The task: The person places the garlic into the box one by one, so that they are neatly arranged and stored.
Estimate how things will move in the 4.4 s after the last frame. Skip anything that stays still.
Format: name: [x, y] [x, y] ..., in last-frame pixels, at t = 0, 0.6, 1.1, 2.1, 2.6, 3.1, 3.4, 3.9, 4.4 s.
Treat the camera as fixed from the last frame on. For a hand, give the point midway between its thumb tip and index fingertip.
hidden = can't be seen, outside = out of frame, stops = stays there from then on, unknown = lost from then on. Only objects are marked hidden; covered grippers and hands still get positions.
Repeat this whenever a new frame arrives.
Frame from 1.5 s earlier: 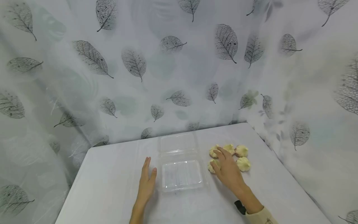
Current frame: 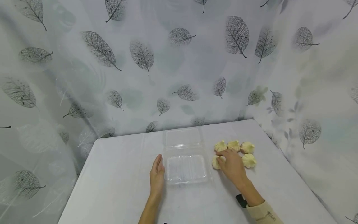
white garlic bulb: [218, 162] [218, 157] [217, 154] [207, 150] [201, 151] [198, 153] [198, 154] [197, 156] [196, 158]
right hand: [218, 157] [220, 152] [220, 149] [210, 146] [205, 147] [201, 148] [200, 149] [199, 151] [198, 153]

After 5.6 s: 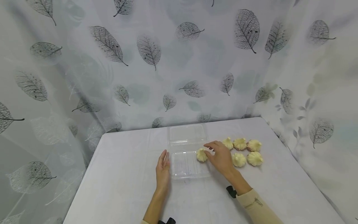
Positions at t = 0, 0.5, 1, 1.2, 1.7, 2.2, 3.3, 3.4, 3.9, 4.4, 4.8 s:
white garlic bulb: [239, 159] [239, 159] [239, 159] [239, 159] [239, 159] [237, 160] [234, 156] [233, 155] [228, 153] [221, 151] [217, 149]
right hand: [206, 149] [214, 149] [223, 153] [227, 154] [234, 157] [237, 158] [239, 153] [238, 153] [233, 150] [227, 148] [222, 146]

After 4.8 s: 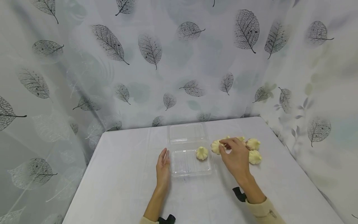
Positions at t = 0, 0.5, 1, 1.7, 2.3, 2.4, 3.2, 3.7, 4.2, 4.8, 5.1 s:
white garlic bulb: [217, 147] [209, 144] [203, 143] [196, 145] [191, 146] [191, 146] [190, 150] stops
right hand: [222, 145] [213, 142] [207, 141] [199, 143] [194, 144] [194, 145] [192, 149] stops

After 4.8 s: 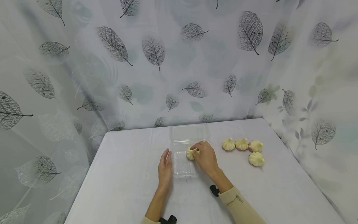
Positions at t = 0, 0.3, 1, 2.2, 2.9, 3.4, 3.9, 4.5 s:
white garlic bulb: [228, 144] [228, 144] [228, 144] [228, 144] [227, 145] [226, 142] [221, 139] [217, 138]
right hand: [194, 152] [195, 150] [208, 140] [231, 137] [231, 138] [230, 136] [225, 134] [221, 132]

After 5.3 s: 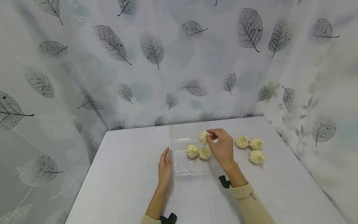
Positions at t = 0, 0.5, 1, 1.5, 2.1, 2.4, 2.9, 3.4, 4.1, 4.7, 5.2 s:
white garlic bulb: [205, 138] [199, 140] [192, 142] [187, 145] [182, 148] [180, 149] [179, 151] stops
right hand: [208, 134] [203, 136] [196, 139] [190, 143] [185, 145] [183, 146] [182, 148] [181, 151] [182, 151] [193, 143] [207, 141]

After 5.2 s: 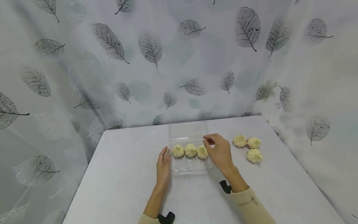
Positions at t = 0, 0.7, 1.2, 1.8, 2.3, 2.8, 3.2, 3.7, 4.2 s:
white garlic bulb: [255, 156] [255, 156] [255, 156] [255, 156] [255, 156] [254, 157] [254, 157] [251, 155] [242, 149]
right hand: [205, 140] [226, 140] [239, 143] [252, 147] [256, 150] [261, 154] [262, 156] [258, 151] [249, 147]

